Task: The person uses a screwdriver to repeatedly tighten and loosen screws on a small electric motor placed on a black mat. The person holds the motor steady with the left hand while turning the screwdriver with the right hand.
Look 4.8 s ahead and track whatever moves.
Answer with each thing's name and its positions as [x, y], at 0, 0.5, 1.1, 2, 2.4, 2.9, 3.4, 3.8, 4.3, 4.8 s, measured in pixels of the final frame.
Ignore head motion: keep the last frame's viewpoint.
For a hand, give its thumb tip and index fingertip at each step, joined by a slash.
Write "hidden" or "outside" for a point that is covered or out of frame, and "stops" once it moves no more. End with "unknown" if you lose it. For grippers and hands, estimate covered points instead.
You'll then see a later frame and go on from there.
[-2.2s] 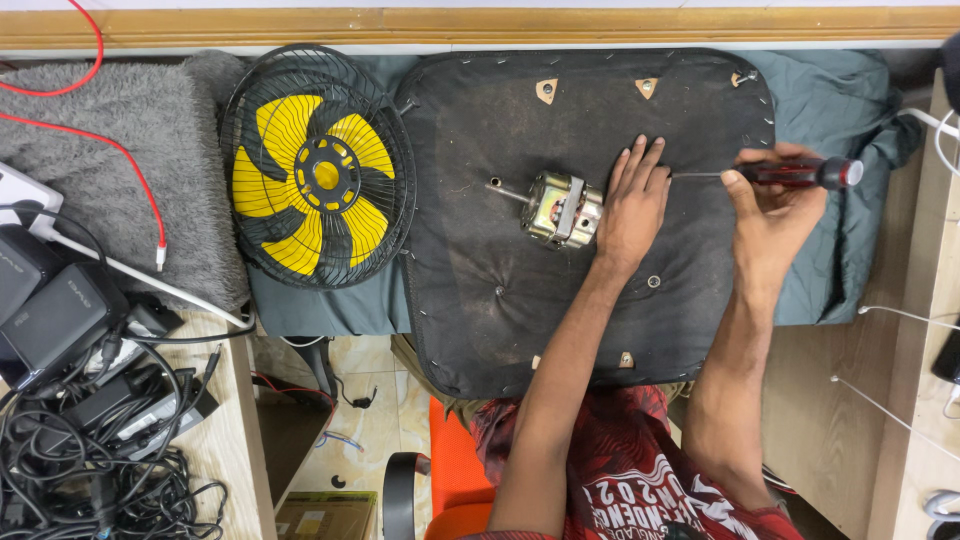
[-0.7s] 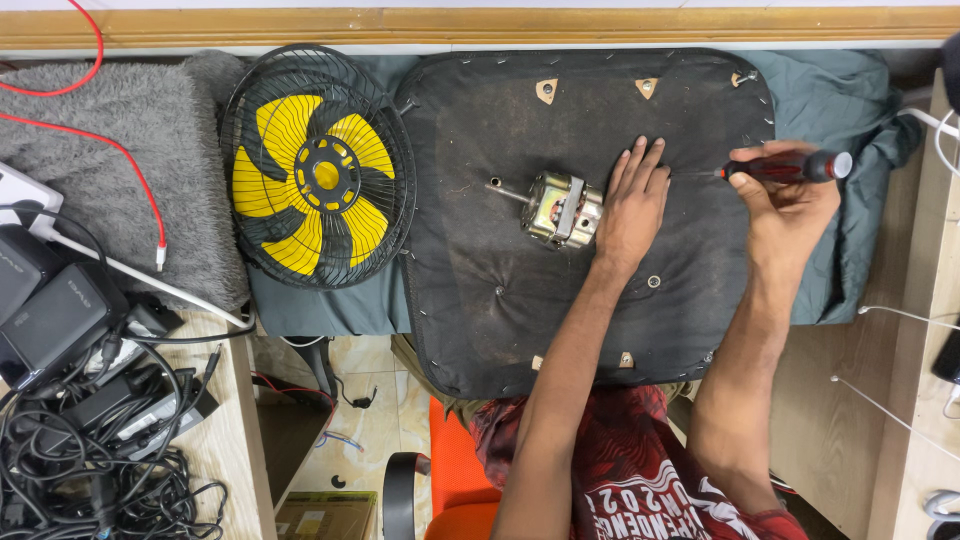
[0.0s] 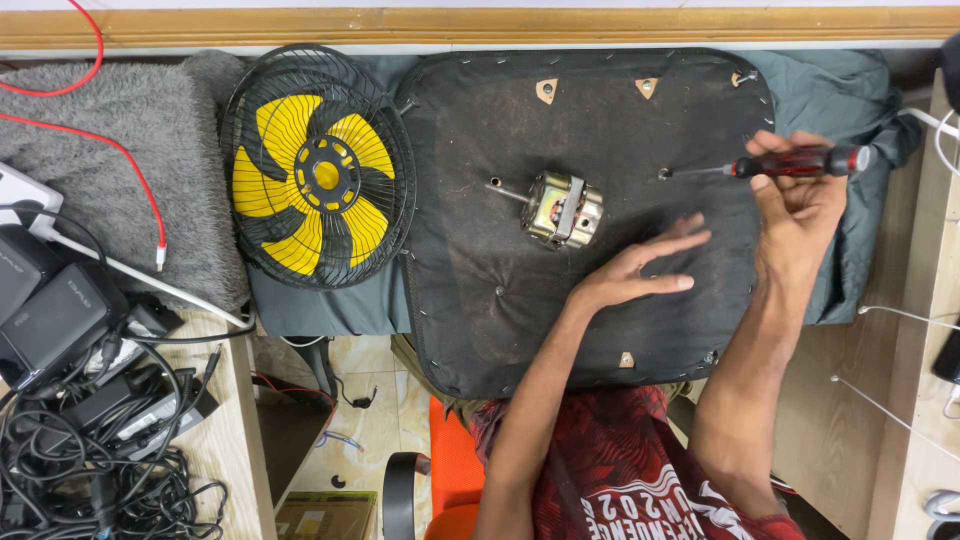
red and black screwdriver: [775, 165] [765, 183] [758, 195] [770, 295] [749, 296] [741, 287] [735, 282] [744, 291] [732, 288] [712, 294]
left hand: [689, 289]/[707, 238] [678, 267]/[679, 256] [663, 283]/[670, 252] [655, 287]/[663, 272] [654, 289]/[662, 277] [662, 293]/[661, 283] stops
right hand: [752, 182]/[798, 144] [728, 180]/[768, 158] [722, 202]/[769, 173] [747, 303]/[767, 282] [723, 296]/[747, 278] [716, 290]/[738, 272] [707, 284]/[727, 268] [759, 278]/[748, 298] [741, 271]/[736, 276] [690, 300]/[694, 292]

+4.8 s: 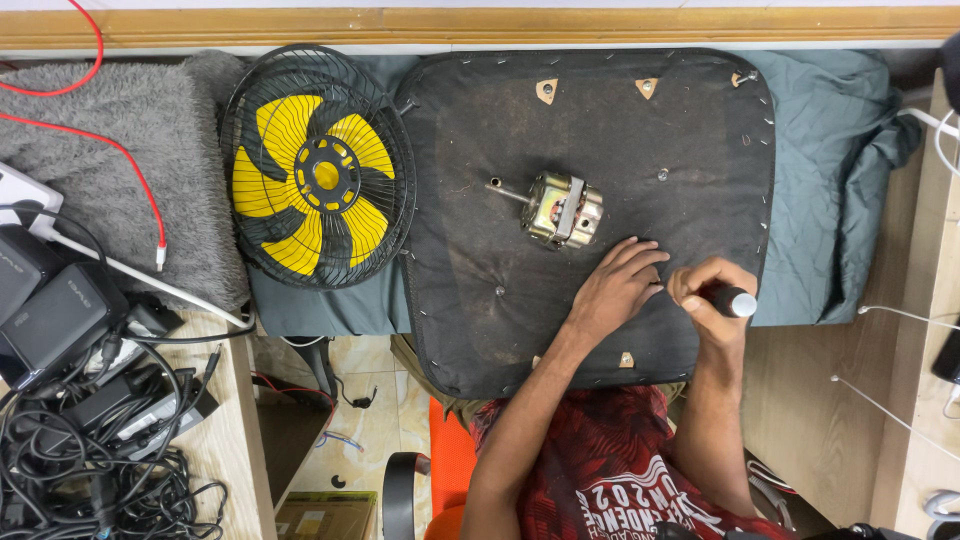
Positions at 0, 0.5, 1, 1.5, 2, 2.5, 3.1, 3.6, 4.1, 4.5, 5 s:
red and black screwdriver: [711, 294] [733, 276] [730, 280] [729, 283] [732, 280] [734, 275] [741, 271] [738, 273] [730, 273] [737, 267] [732, 262]
right hand: [688, 300]/[693, 292] [703, 285]/[731, 261] [697, 287]/[732, 267] [700, 293]/[740, 275] [705, 298]/[727, 267] [716, 288]/[736, 261] [718, 275]/[737, 253] [707, 280]/[723, 261] [704, 279]/[728, 259] [721, 281]/[740, 253] [738, 278]/[743, 238]

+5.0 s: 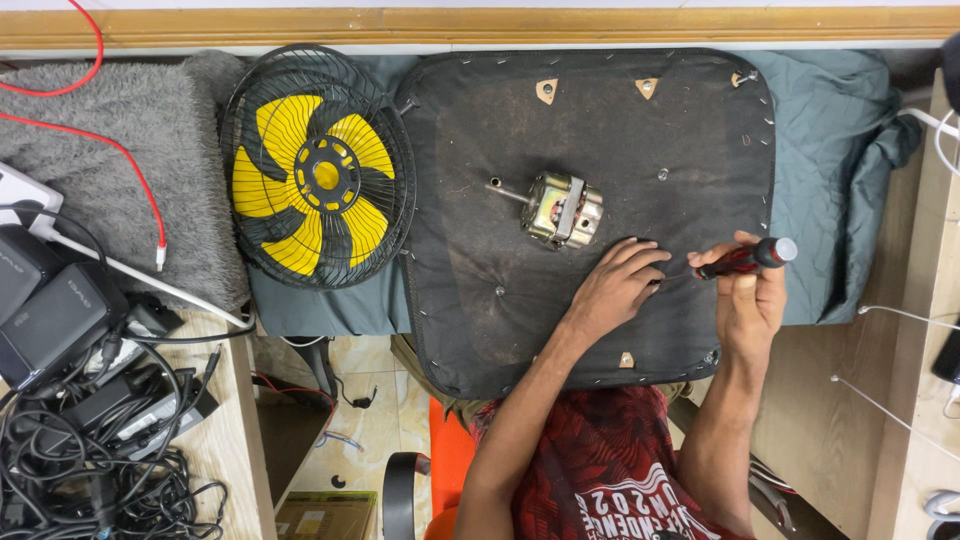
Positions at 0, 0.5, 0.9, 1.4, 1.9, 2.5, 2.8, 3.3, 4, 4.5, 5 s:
red and black screwdriver: [732, 262] [726, 267] [730, 266] [730, 265] [730, 264] [735, 273] [738, 267] [742, 268] [740, 284] stops
right hand: [739, 278]/[743, 239] [715, 283]/[729, 248] [723, 281]/[740, 244] [724, 281]/[738, 248] [708, 278]/[731, 247] [706, 279]/[728, 259] [728, 282]/[750, 248] [733, 281]/[755, 246] [708, 286]/[732, 268] [726, 287]/[743, 252] [714, 289]/[736, 257]

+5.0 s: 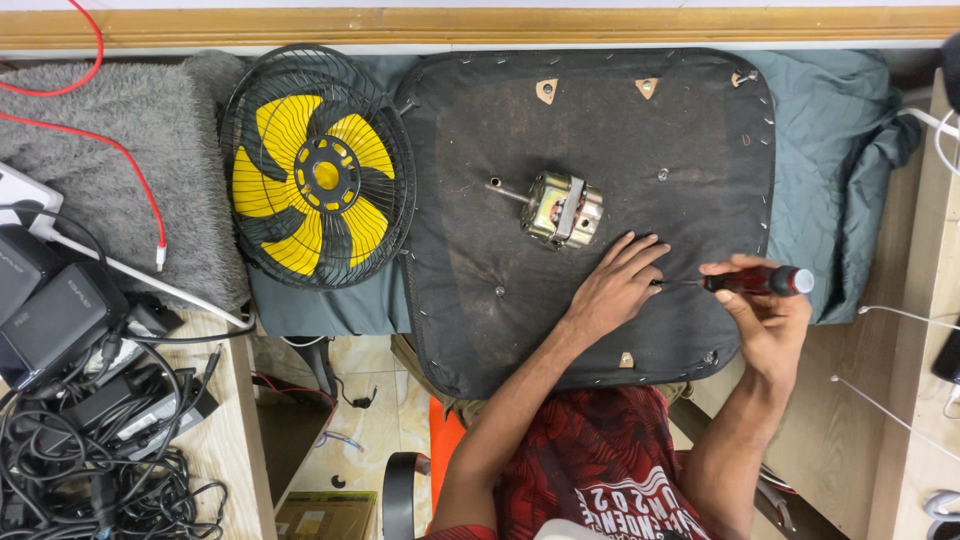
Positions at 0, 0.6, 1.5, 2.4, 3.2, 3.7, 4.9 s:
right hand: [714, 289]/[736, 257] [709, 299]/[727, 275] [704, 303]/[728, 276] [703, 292]/[743, 268] [703, 289]/[736, 265] [715, 299]/[739, 264] [695, 301]/[727, 273]

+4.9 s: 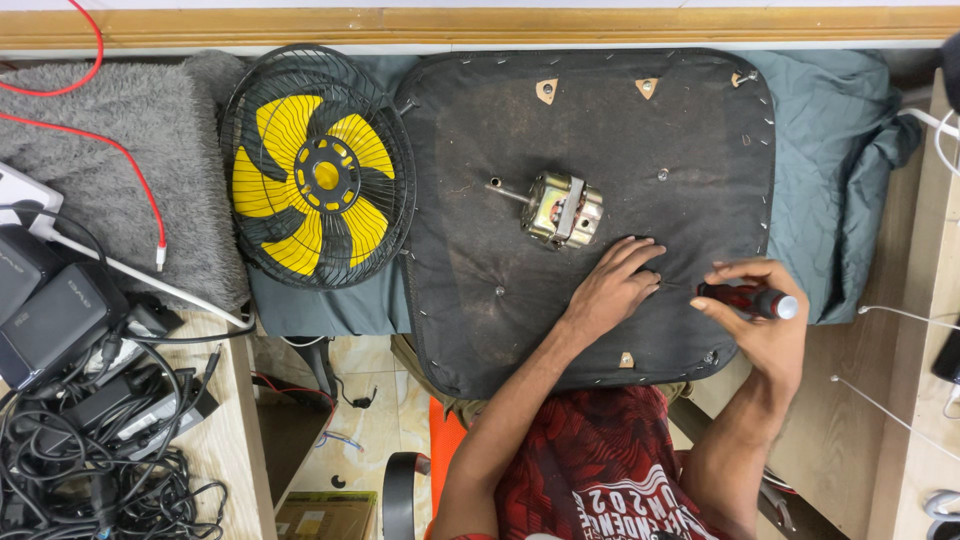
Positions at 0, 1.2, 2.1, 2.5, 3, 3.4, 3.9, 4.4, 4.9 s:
red and black screwdriver: [735, 295] [743, 292] [740, 273] [719, 291] [740, 295] [745, 284] [737, 281] stops
right hand: [695, 302]/[727, 274] [750, 276]/[743, 304] [727, 276]/[738, 265] [686, 299]/[719, 277] [703, 294]/[731, 282] [719, 288]/[742, 269] [704, 283]/[731, 267] [712, 281]/[737, 258] [716, 288]/[734, 258]

